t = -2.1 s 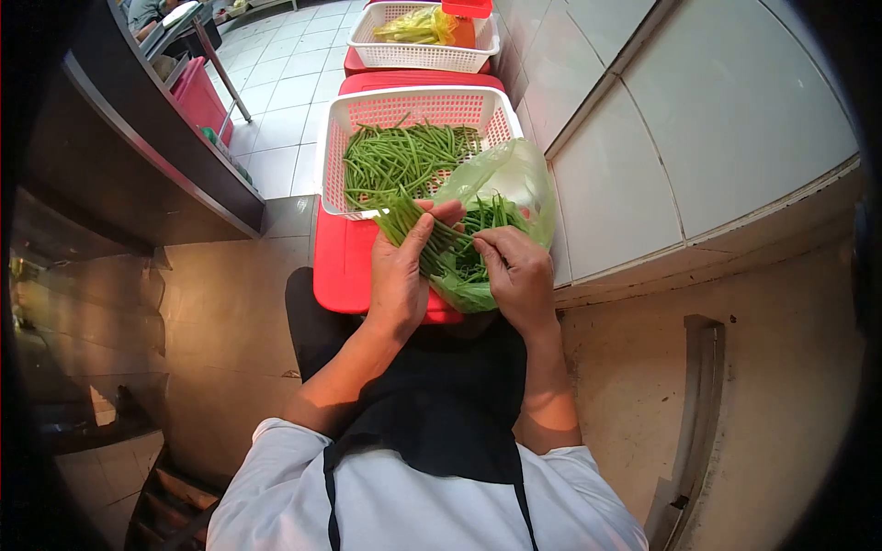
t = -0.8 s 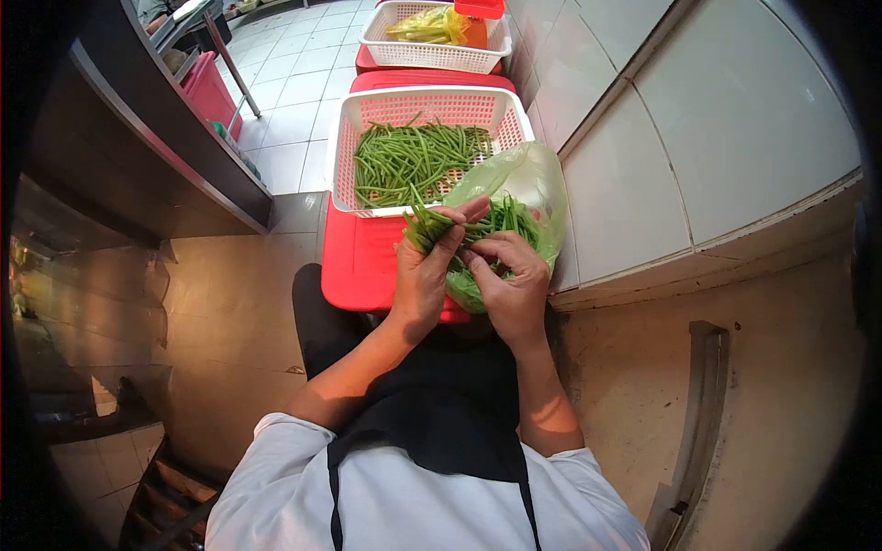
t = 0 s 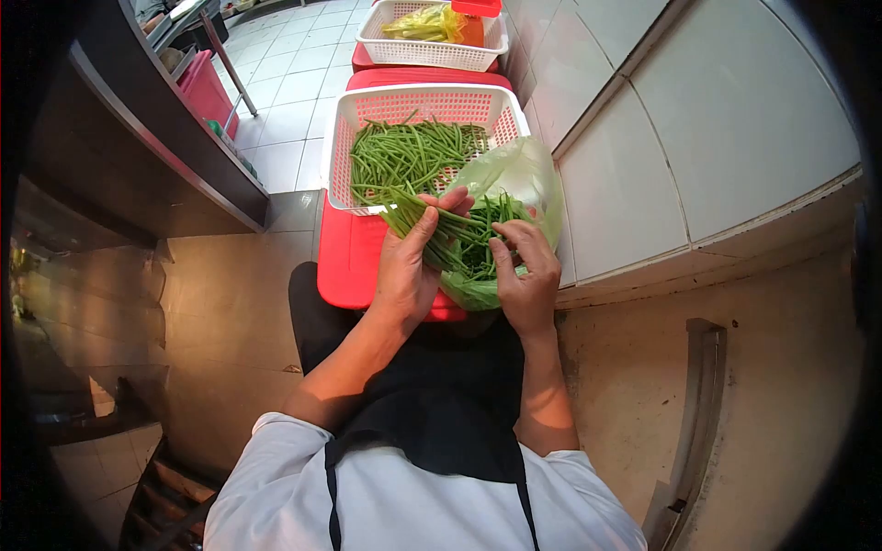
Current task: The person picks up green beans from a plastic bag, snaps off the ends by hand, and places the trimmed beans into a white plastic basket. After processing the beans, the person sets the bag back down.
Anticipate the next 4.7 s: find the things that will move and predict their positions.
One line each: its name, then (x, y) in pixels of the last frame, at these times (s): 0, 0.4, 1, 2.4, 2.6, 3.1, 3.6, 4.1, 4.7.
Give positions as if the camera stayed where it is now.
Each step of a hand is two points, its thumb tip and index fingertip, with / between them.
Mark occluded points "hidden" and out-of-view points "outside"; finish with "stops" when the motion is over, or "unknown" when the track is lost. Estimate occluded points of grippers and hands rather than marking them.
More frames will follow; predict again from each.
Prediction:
bunch of green beans: (429, 230) (450, 242) (435, 232) (429, 237) (432, 239) (414, 228) (409, 225) (421, 230) (399, 223)
left hand: (430, 208)/(436, 197) (457, 230)/(464, 223) (431, 212)/(440, 201) (425, 217)/(436, 208) (426, 220)/(437, 208) (408, 206)/(421, 198) (407, 200)/(420, 195) (417, 210)/(432, 201) (389, 201)/(403, 189)
right hand: (496, 243)/(499, 236) (493, 237)/(499, 241) (463, 272)/(458, 256) (460, 264)/(459, 252) (460, 265)/(458, 251) (487, 235)/(482, 235) (446, 260)/(449, 249) (464, 260)/(457, 255) (483, 248)/(491, 232)

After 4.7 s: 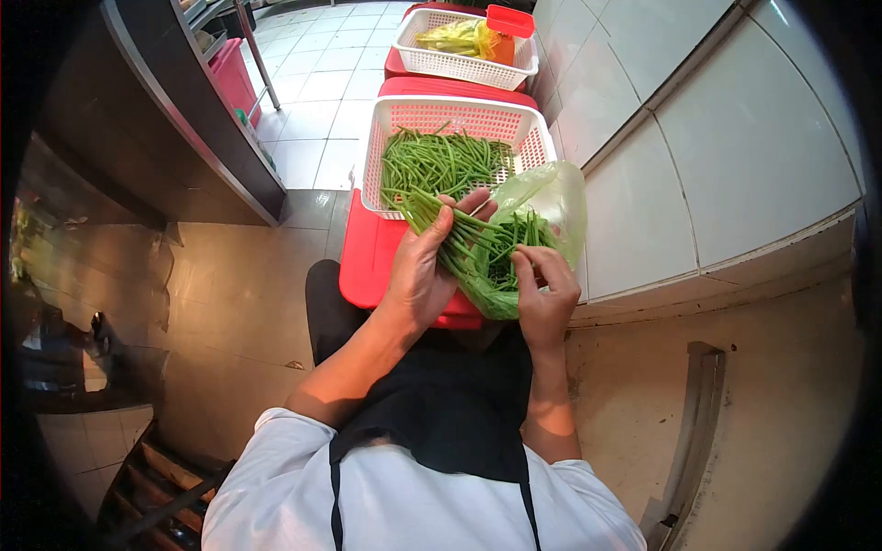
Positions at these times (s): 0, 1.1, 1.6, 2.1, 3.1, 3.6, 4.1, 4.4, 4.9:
bunch of green beans: (448, 229) (462, 258) (459, 232) (457, 229) (449, 224) (447, 222) (447, 234) (446, 227) (455, 229)
left hand: (440, 208)/(454, 197) (477, 247)/(480, 237) (454, 212)/(468, 206) (455, 206)/(467, 199) (440, 202)/(456, 197) (433, 199)/(452, 191) (441, 214)/(456, 212) (440, 210)/(460, 195) (441, 234)/(484, 194)
right hand: (516, 260)/(525, 245) (502, 250)/(496, 240) (535, 245)/(540, 240) (477, 278)/(481, 264) (525, 244)/(531, 236) (471, 266)/(477, 255) (476, 266)/(473, 262) (528, 246)/(533, 237) (529, 261)/(530, 255)

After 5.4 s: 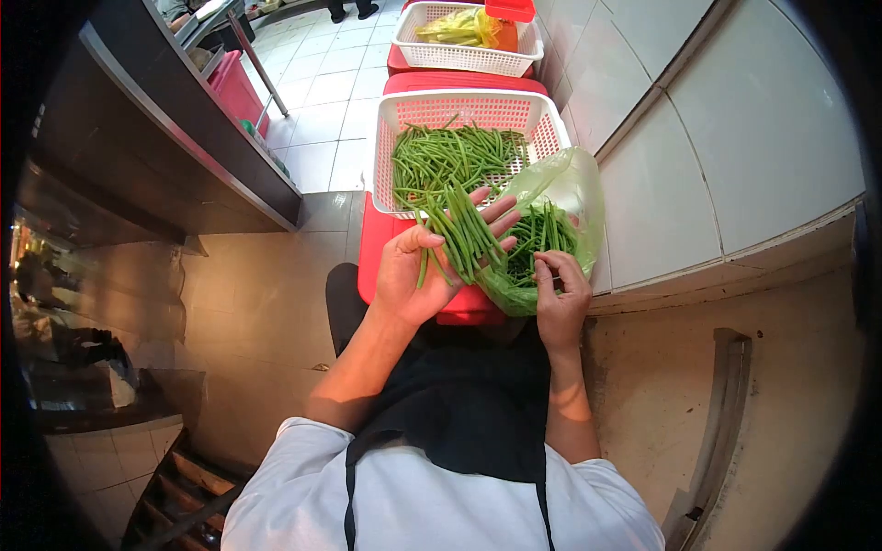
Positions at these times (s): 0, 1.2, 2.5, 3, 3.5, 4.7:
left hand: (439, 240)/(488, 190) (476, 240)/(467, 222) (479, 260)/(479, 227) (479, 254)/(480, 226) (479, 255)/(480, 224) (567, 269)/(567, 231)
right hand: (542, 262)/(541, 256) (564, 271)/(567, 264) (527, 265)/(536, 252) (541, 255)/(545, 241) (567, 229)/(558, 226) (587, 208)/(557, 213)

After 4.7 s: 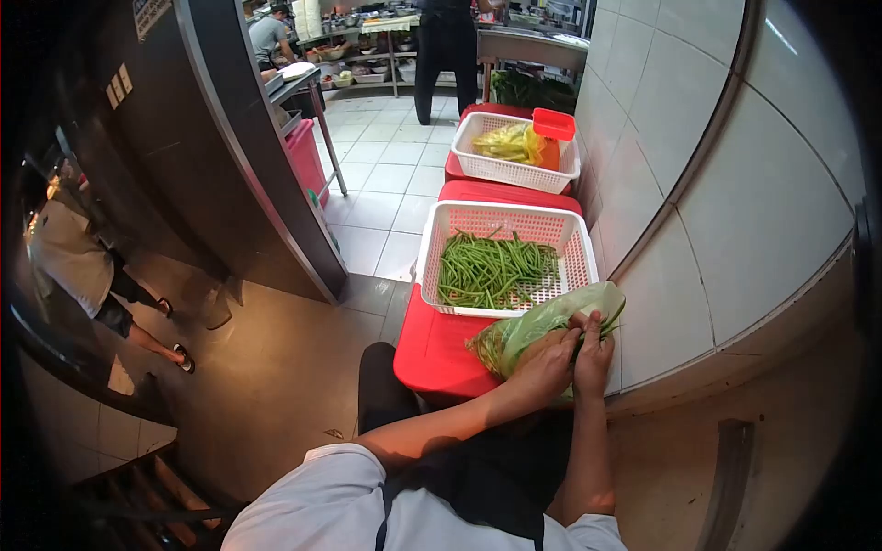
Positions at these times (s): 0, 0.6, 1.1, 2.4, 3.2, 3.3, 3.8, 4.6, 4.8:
bunch of green beans: (580, 337) (577, 342) (566, 340) (554, 352) (557, 330) (556, 334) (554, 337) stops
left hand: (576, 362)/(579, 332) (574, 357)/(577, 325) (574, 360)/(578, 327) (559, 355)/(562, 334) (562, 310)/(565, 308) (559, 314)/(563, 310) (559, 331)/(565, 326) (556, 323)/(563, 315) (554, 326)/(562, 319)
right hand: (597, 313)/(573, 317) (592, 318)/(596, 309) (573, 318)/(569, 330) (562, 328)/(557, 330) (552, 355)/(556, 346) (558, 352)/(561, 345) stops

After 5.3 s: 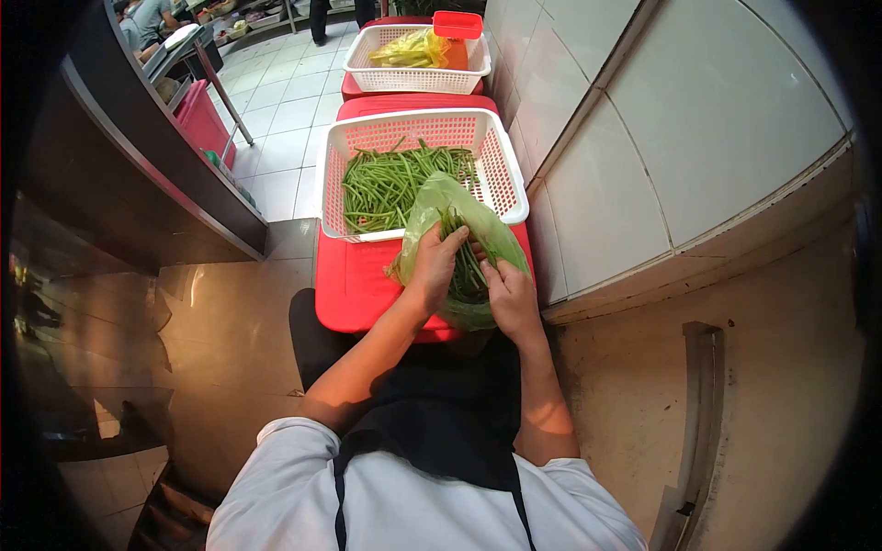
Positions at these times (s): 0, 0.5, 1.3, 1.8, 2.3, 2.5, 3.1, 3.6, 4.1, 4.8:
bunch of green beans: (462, 249) (461, 253) (459, 251) (463, 247) (463, 249) (454, 249) (478, 244) (478, 240) (459, 232) (474, 263)
left hand: (464, 228)/(472, 222) (466, 231)/(472, 222) (457, 218)/(462, 211) (459, 225)/(465, 220) (464, 236)/(468, 225) (451, 230)/(450, 215) (482, 226)/(490, 207) (492, 239)/(498, 235) (470, 224)/(480, 223) (490, 269)/(494, 271)
right hand: (489, 264)/(489, 276) (477, 270)/(485, 277) (483, 275)/(482, 279) (487, 263)/(490, 268) (478, 259)/(480, 261) (491, 244)/(493, 238) (468, 277)/(465, 265) (474, 267)/(468, 258) (497, 254)/(495, 248) (509, 210)/(498, 213)

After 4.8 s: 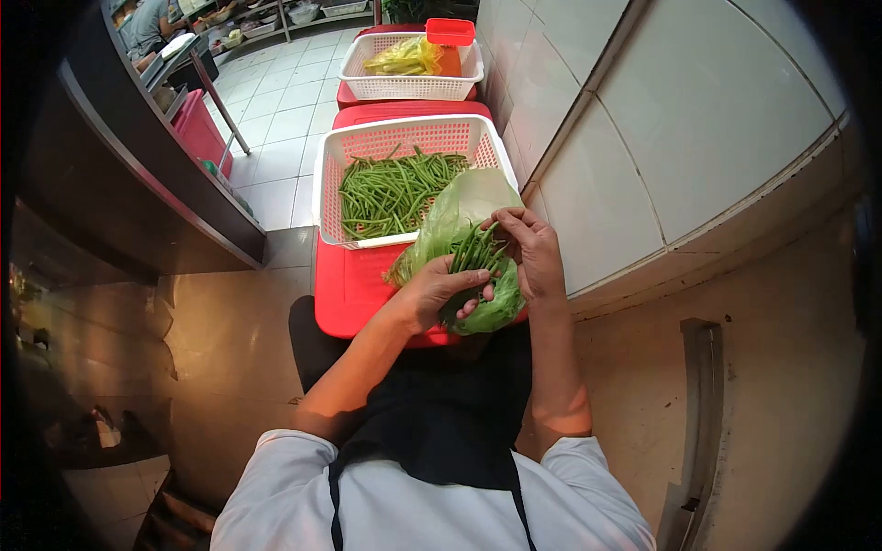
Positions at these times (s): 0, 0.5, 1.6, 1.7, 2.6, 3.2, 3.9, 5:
left hand: (486, 271)/(490, 273) (483, 273)/(488, 272) (469, 272)/(473, 264) (465, 269)/(469, 261) (470, 277)/(472, 273) (466, 278)/(468, 277) (461, 288)/(464, 281) (453, 283)/(451, 273)
right hand: (504, 213)/(492, 216) (492, 233)/(478, 243) (492, 254)/(487, 257) (496, 249)/(491, 255) (493, 265)/(490, 266) (489, 252)/(491, 250) (479, 274)/(481, 269) (473, 280)/(478, 273)

